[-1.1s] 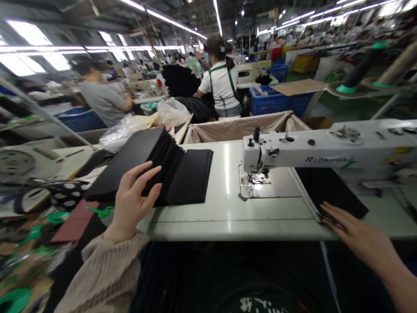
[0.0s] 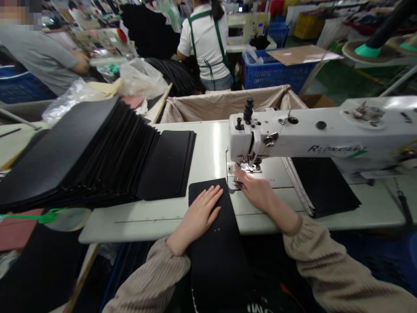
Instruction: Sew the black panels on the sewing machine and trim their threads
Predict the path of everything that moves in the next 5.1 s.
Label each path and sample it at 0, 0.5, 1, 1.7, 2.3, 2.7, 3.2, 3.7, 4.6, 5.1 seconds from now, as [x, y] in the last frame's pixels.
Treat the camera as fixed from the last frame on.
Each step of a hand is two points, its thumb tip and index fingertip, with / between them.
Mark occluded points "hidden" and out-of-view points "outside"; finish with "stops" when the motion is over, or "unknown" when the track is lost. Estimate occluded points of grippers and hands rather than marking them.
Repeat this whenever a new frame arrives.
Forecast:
black rectangular panel: [216, 239] [226, 222] [230, 218] [227, 216] [223, 208] [224, 195] [224, 179] [222, 165] [221, 147] [221, 146]
pink thread snips: [238, 183] [246, 187] stops
left hand: [221, 209]/[226, 192] [236, 195]/[240, 177] [238, 195]/[241, 176] [237, 193]/[240, 176] [235, 189]/[240, 180] [235, 188]/[240, 181] [233, 187]/[240, 180] [233, 186]/[239, 179] [233, 180]/[237, 171] [233, 180]/[236, 169]

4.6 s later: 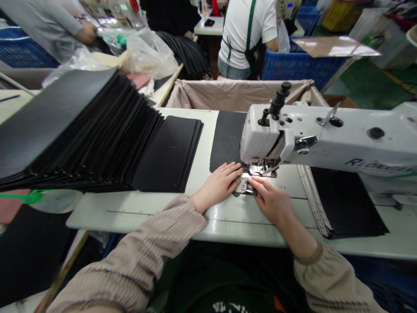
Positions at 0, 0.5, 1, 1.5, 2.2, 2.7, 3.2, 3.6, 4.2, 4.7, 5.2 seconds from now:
black rectangular panel: [229, 142] [230, 140] [230, 140] [230, 140] [198, 220] [228, 226] [233, 227] [236, 221] stops
pink thread snips: [253, 191] [253, 192] [254, 192] [255, 193] [293, 223] [325, 264] [300, 261] [302, 255] [296, 255] [296, 256] [294, 251]
left hand: [239, 182]/[245, 172] [239, 182]/[244, 169] [239, 181]/[244, 167] [240, 182]/[244, 168] [208, 253]/[216, 236] [272, 253]/[275, 234] [286, 250]/[282, 247] [285, 250]/[287, 246] [287, 252]/[286, 255] [285, 250]/[286, 246] [285, 248]/[282, 248]
right hand: [259, 194]/[250, 180] [259, 194]/[249, 180] [258, 194]/[249, 180] [258, 193]/[250, 180] [287, 223]/[280, 210] [317, 260]/[309, 249] [301, 266]/[300, 263] [303, 262]/[302, 261] [298, 263]/[298, 265] [298, 262]/[298, 263] [294, 258]/[295, 260]

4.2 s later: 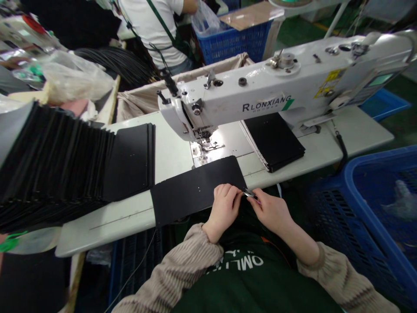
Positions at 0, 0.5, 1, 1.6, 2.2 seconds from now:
black rectangular panel: [197, 190] [197, 190] [197, 190] [199, 190] [188, 206]
pink thread snips: [251, 195] [252, 196] [250, 193] [254, 192] [250, 162]
left hand: [240, 194]/[241, 197] [241, 194]/[242, 192] [240, 193]/[239, 195] [199, 218]/[197, 209] [110, 208]/[121, 194]
right hand: [252, 199]/[255, 200] [252, 198]/[255, 200] [250, 197]/[253, 199] [248, 196]/[248, 185] [238, 168]/[241, 166]

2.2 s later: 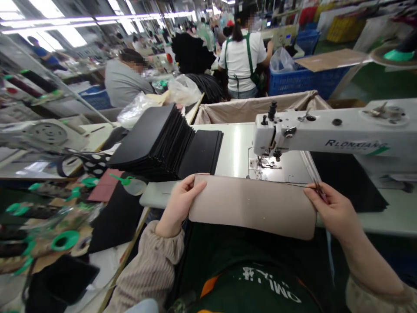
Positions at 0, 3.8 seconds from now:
left hand: [206, 182]/[207, 175] [314, 224]/[337, 218]
right hand: [307, 190]/[305, 190] outside

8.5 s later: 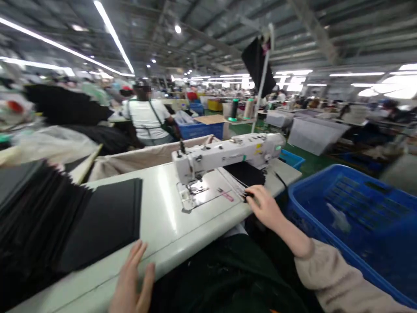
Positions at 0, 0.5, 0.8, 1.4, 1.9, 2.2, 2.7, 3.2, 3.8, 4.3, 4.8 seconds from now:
black rectangular panel: [246, 175] [237, 173] [194, 232] [179, 248] [182, 240] [187, 232] [190, 230] [189, 229] [188, 228] [184, 224] [182, 212]
pink thread snips: [226, 195] [226, 195] [226, 195] [220, 191] [198, 206] [202, 205] stops
right hand: [250, 199]/[246, 191] [243, 189]/[243, 189] [183, 281]/[188, 284] [222, 193]/[222, 194] [197, 206]/[190, 198] [204, 204]/[195, 197] stops

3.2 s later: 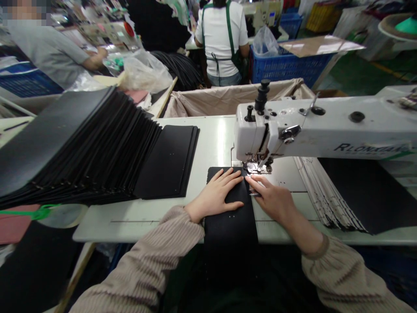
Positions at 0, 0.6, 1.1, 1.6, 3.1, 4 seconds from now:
black rectangular panel: [232, 219] [231, 217] [228, 208] [229, 192] [226, 152] [225, 142]

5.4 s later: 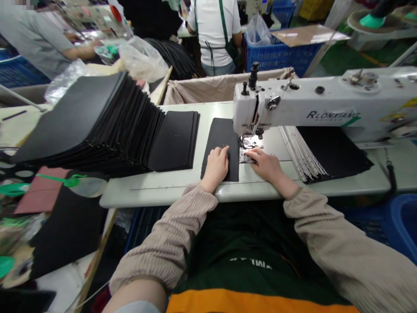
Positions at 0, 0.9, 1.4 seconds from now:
black rectangular panel: [222, 150] [227, 180] [227, 181]
pink thread snips: [251, 160] [292, 194] [276, 197]
left hand: [227, 156]/[229, 147] [240, 199]/[245, 184] [269, 193]/[268, 194]
right hand: [252, 161]/[246, 153] [285, 197]/[286, 195] [278, 201]/[281, 203]

